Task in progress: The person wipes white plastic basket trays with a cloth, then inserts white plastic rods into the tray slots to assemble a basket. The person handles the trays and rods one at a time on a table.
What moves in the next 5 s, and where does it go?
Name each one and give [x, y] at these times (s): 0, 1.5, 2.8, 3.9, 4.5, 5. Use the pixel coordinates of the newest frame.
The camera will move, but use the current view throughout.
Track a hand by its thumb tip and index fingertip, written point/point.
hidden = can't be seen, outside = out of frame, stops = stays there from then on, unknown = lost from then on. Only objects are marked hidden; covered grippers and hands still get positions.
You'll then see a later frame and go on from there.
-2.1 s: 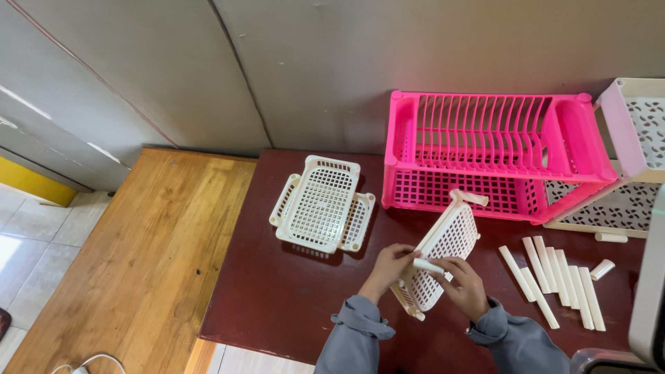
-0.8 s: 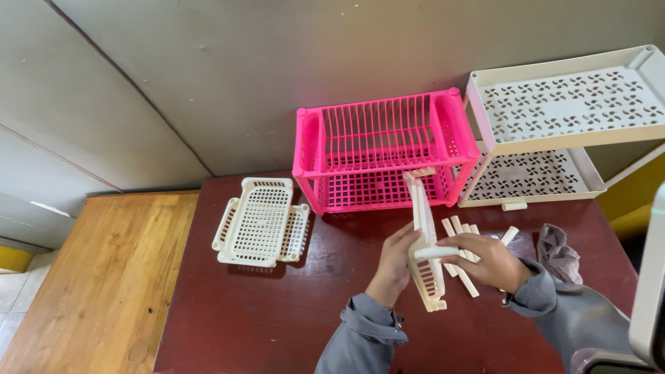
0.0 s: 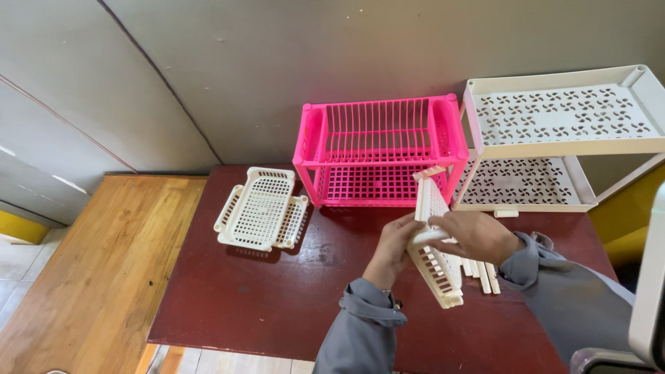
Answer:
white perforated basket tray: [432, 239] [393, 240] [371, 266] [367, 269] [369, 275] [370, 275]
short white plastic rod: [429, 236] [402, 269] hidden hidden hidden hidden
left hand: [421, 223]/[428, 214] [392, 255]/[392, 230] [339, 305]/[358, 296] [325, 299]/[320, 282] [389, 292]/[374, 270] [389, 292]/[374, 269]
right hand: [433, 245]/[433, 221] [399, 271]/[395, 271] [422, 271]/[426, 266] [422, 286]/[427, 274] [425, 296]/[429, 280] [423, 302]/[428, 284]

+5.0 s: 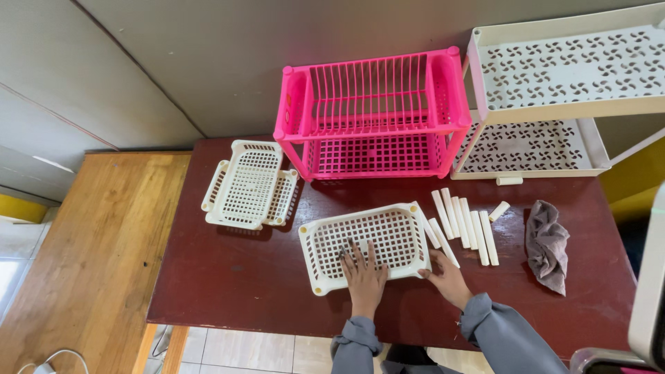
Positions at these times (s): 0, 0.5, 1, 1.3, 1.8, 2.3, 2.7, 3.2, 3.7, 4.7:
white perforated basket tray: [365, 247] [370, 251] [374, 253] [370, 243] [378, 246] [381, 244] [382, 247] [379, 249] [383, 246] [385, 245]
short white plastic rod: hidden hidden hidden [331, 216] [375, 306] [373, 307] [372, 309] [370, 311] [373, 308] [372, 305]
short white plastic rod: [499, 211] [499, 211] [499, 211] [499, 211] [499, 211] [491, 199] [444, 207] [425, 205] [426, 201] [421, 200]
left hand: [384, 264]/[369, 242] [383, 241]/[338, 247] [380, 229]/[343, 246] [378, 235]/[345, 231] [376, 255]/[375, 216] [390, 245]/[379, 214] [391, 245]/[377, 220] [394, 244]/[381, 221] [396, 243]/[383, 222] [397, 242]/[386, 226]
right hand: [420, 271]/[425, 253] [416, 273]/[427, 261] [422, 272]/[430, 255] [445, 267]/[451, 239] [508, 222]/[491, 197] [489, 205]/[484, 189] [444, 217]/[442, 201] [426, 211]/[424, 196] [423, 208]/[422, 194] [419, 188]/[415, 202]

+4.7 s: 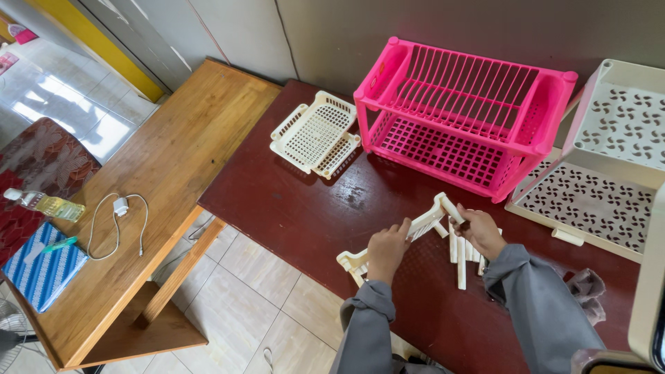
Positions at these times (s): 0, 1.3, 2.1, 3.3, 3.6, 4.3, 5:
white perforated basket tray: [397, 235] [397, 234] [397, 236] [404, 233] [401, 222] [385, 192] [384, 192]
short white plastic rod: [357, 278] [358, 277] [358, 280] [368, 280] [373, 274] [384, 251] [384, 253]
short white plastic rod: [453, 212] [451, 208] [452, 211] [453, 198] [444, 180] [393, 141] [396, 143]
short white plastic rod: [567, 237] [567, 237] [559, 236] [528, 237] [475, 234] [393, 244] [390, 241]
left hand: [409, 238]/[406, 219] [409, 236]/[404, 219] [411, 238]/[402, 232] [366, 263]/[368, 251] [364, 250]/[366, 240] [371, 235]/[371, 222] [373, 236]/[375, 224]
right hand: [458, 201]/[448, 213] [460, 211]/[452, 219] [548, 246]/[546, 226] [522, 241]/[530, 230] [478, 244]/[484, 232] [400, 255]/[402, 239] [401, 245]/[396, 237]

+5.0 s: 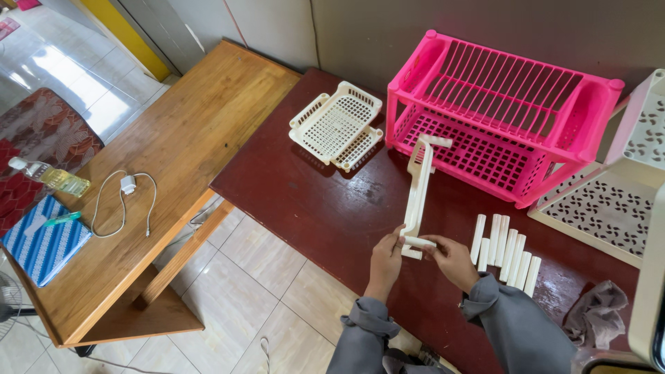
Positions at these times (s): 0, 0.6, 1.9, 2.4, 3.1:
white perforated basket tray: [417, 191] [419, 194] [396, 210] [392, 211] [391, 212]
left hand: [402, 236]/[404, 224] [415, 244]/[402, 227] [348, 202]/[353, 188] [371, 203]/[354, 178] [374, 206]/[354, 178]
right hand: [427, 247]/[422, 238] [435, 239]/[425, 240] [434, 226]/[460, 209] [424, 215]/[451, 197] [420, 213]/[449, 191]

